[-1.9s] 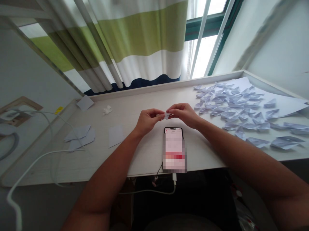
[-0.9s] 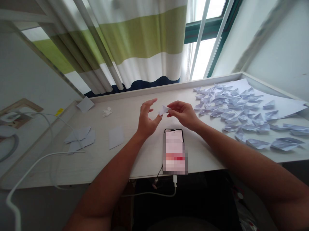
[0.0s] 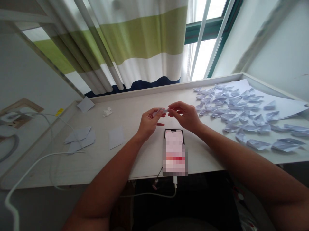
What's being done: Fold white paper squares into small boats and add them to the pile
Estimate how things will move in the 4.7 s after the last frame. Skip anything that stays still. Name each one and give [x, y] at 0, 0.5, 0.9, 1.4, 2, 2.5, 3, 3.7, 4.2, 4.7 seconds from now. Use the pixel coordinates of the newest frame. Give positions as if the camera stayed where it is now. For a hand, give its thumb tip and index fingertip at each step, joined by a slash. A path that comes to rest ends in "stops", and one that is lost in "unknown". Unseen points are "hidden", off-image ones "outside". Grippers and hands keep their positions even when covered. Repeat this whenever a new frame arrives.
left hand: [165, 109]/[164, 110] [167, 112]/[162, 113] [168, 113]/[164, 114] [168, 114]/[161, 110] [165, 113]/[163, 111] [165, 111]/[154, 111] [162, 110]/[156, 109] [164, 111]/[161, 112] [161, 109]/[154, 107] [163, 111]/[160, 110]
right hand: [167, 110]/[168, 109] [165, 112]/[164, 113] [164, 114]/[168, 116] [164, 114]/[167, 111] [166, 112]/[167, 115] [166, 111]/[168, 115] [166, 110]/[168, 114] [166, 110]/[168, 114] [165, 110]/[167, 114] [168, 108]/[170, 112]

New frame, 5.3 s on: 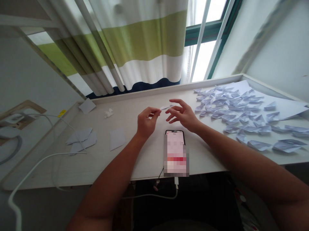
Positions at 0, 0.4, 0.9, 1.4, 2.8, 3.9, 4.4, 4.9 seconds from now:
small white folded paper boat: [165, 108] [166, 116] [166, 114] [165, 117] [166, 114] [165, 115] stops
left hand: [162, 111]/[161, 113] [169, 119]/[166, 121] [171, 120]/[167, 113] [167, 116]/[164, 113] [168, 117]/[167, 114] [169, 115]/[168, 118] [166, 113]/[164, 115] [164, 115]/[167, 112]
right hand: [167, 109]/[168, 105] [164, 116]/[167, 115] [165, 116]/[163, 114] [167, 117]/[162, 117] [167, 116]/[166, 113] [167, 116]/[162, 111] [165, 118]/[163, 116] [167, 117]/[166, 116]

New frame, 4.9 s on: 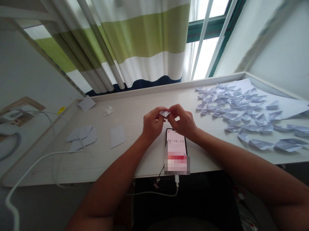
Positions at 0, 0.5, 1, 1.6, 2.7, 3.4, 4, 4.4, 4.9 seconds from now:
left hand: [165, 113]/[168, 110] [169, 111]/[163, 104] [173, 114]/[169, 112] [173, 117]/[169, 119] [167, 110]/[159, 110] [165, 109]/[162, 107] [169, 111]/[165, 110] [168, 112]/[165, 109] [166, 113]/[165, 110]
right hand: [168, 115]/[167, 114] [168, 109]/[170, 111] [167, 110]/[169, 112] [166, 111]/[169, 115] [164, 114]/[161, 111] [165, 115]/[164, 109] [167, 111]/[168, 113] [167, 111]/[167, 112] [168, 110]/[169, 110]

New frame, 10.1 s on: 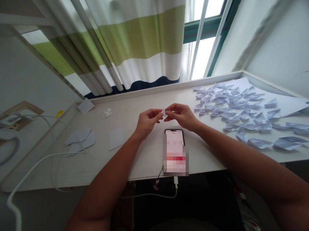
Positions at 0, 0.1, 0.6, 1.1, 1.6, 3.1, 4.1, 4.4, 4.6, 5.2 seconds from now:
left hand: [165, 113]/[163, 111] [166, 115]/[162, 109] [165, 114]/[162, 113] [166, 118]/[162, 113] [165, 114]/[163, 115] [169, 116]/[166, 114] [167, 113]/[159, 109] [169, 114]/[166, 116] [170, 113]/[166, 117] [167, 113]/[165, 112]
right hand: [165, 112]/[167, 112] [164, 114]/[167, 112] [165, 113]/[164, 113] [165, 110]/[166, 114] [163, 115]/[164, 118] [164, 114]/[160, 116] [162, 114]/[162, 113] [162, 114]/[166, 116] [162, 114]/[166, 116] [166, 108]/[168, 110]

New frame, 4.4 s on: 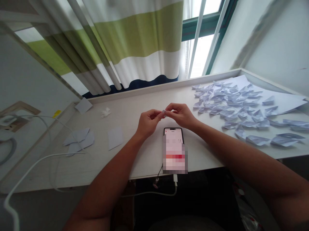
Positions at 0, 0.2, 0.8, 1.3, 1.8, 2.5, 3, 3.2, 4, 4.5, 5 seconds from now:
small white folded paper boat: [164, 113] [164, 115] [165, 112] [161, 110] [162, 111] [165, 111] [183, 92] [194, 90] [193, 90] [190, 95] [190, 95]
left hand: [168, 112]/[164, 115] [168, 112]/[165, 115] [166, 112]/[164, 110] [161, 108]/[158, 110] [165, 111]/[157, 112] [167, 112]/[166, 114] [185, 93]/[185, 93] [197, 89]/[197, 90] [193, 90]/[193, 92] [187, 90]/[185, 87] [96, 117]/[92, 118]
right hand: [161, 112]/[164, 114] [161, 112]/[165, 115] [165, 107]/[167, 109] [164, 109]/[165, 108] [163, 111]/[166, 111] [163, 113]/[166, 109] [181, 85]/[183, 90] [192, 83]/[194, 83] [192, 92]/[191, 80] [193, 87]/[191, 83] [120, 145]/[112, 135]

